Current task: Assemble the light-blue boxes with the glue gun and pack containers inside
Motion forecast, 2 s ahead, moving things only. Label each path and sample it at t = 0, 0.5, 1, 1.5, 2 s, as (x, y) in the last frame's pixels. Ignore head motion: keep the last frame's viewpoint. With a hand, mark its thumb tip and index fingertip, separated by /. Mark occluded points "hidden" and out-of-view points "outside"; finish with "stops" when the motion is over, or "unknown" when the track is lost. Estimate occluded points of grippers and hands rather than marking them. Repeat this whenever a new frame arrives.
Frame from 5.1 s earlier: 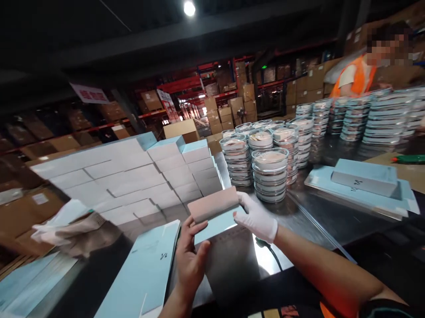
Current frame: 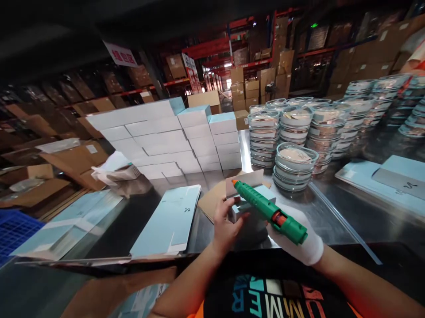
light-blue box: (252, 210) (242, 216) (247, 219) (248, 211) (255, 213)
green glue gun: (267, 209) (276, 189) (248, 187) stops
left hand: (247, 211)/(239, 200) (231, 202)/(226, 196) (231, 211)/(227, 203) (238, 220)/(233, 209) (243, 227)/(249, 210)
right hand: (265, 218)/(264, 224) (271, 187)/(265, 201) (253, 196)/(253, 185) (262, 214)/(256, 205) (261, 226)/(252, 205)

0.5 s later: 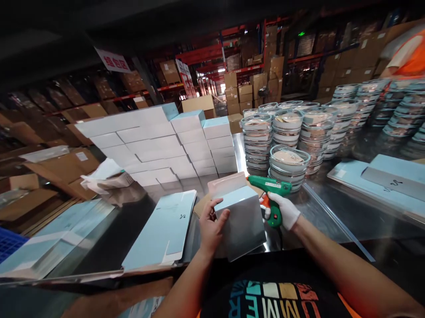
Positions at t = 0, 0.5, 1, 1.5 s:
light-blue box: (239, 219) (244, 222) (245, 215) (252, 216)
green glue gun: (271, 191) (243, 190) stops
left hand: (227, 206)/(223, 200) (227, 215)/(223, 206) (234, 224)/(229, 213) (240, 231)/(245, 213)
right hand: (267, 189)/(262, 203) (249, 199)/(249, 188) (258, 216)/(252, 208) (258, 229)/(248, 208)

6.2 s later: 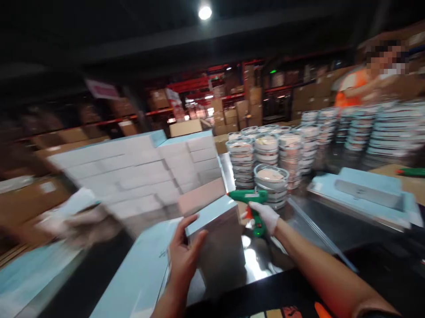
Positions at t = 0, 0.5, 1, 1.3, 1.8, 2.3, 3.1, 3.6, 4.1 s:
light-blue box: (216, 243) (222, 245) (227, 247) (225, 250) (224, 248) (221, 254) (205, 189) (235, 189) (213, 228)
green glue gun: (252, 202) (252, 232) stops
round clear containers: (271, 178) (271, 178) (271, 178) (271, 178) (271, 178) (271, 178) (263, 178) (266, 173) (253, 207)
right hand: (245, 202)/(244, 216) (239, 208)/(238, 206) (230, 216)/(230, 198) (234, 229)/(232, 215) (235, 227)/(228, 221) (229, 231)/(221, 229) (267, 180)/(265, 179) (263, 171)/(262, 172) (245, 193)/(249, 196)

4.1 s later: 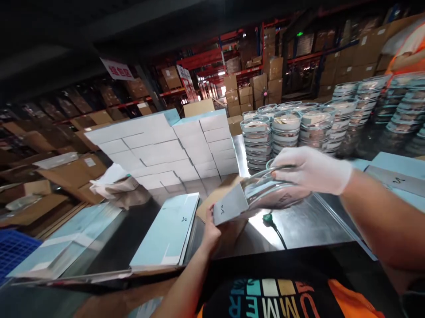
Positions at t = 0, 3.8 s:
light-blue box: (230, 205) (254, 210)
left hand: (233, 224)/(217, 204) (237, 191)/(257, 194)
right hand: (267, 173)/(272, 176) (298, 219)/(296, 220)

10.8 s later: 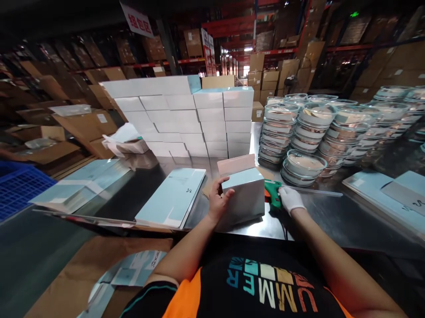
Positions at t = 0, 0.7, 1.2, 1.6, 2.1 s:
light-blue box: (242, 191) (246, 195) (252, 201) (231, 184) (238, 191)
green glue gun: (273, 192) (278, 183) stops
left hand: (233, 189)/(228, 179) (235, 197)/(227, 182) (245, 211)/(252, 198) (206, 170)/(208, 167) (212, 177)/(207, 170)
right hand: (272, 180)/(277, 191) (258, 196)/(255, 185) (259, 202)/(253, 199) (265, 211)/(264, 175) (263, 196)/(264, 179)

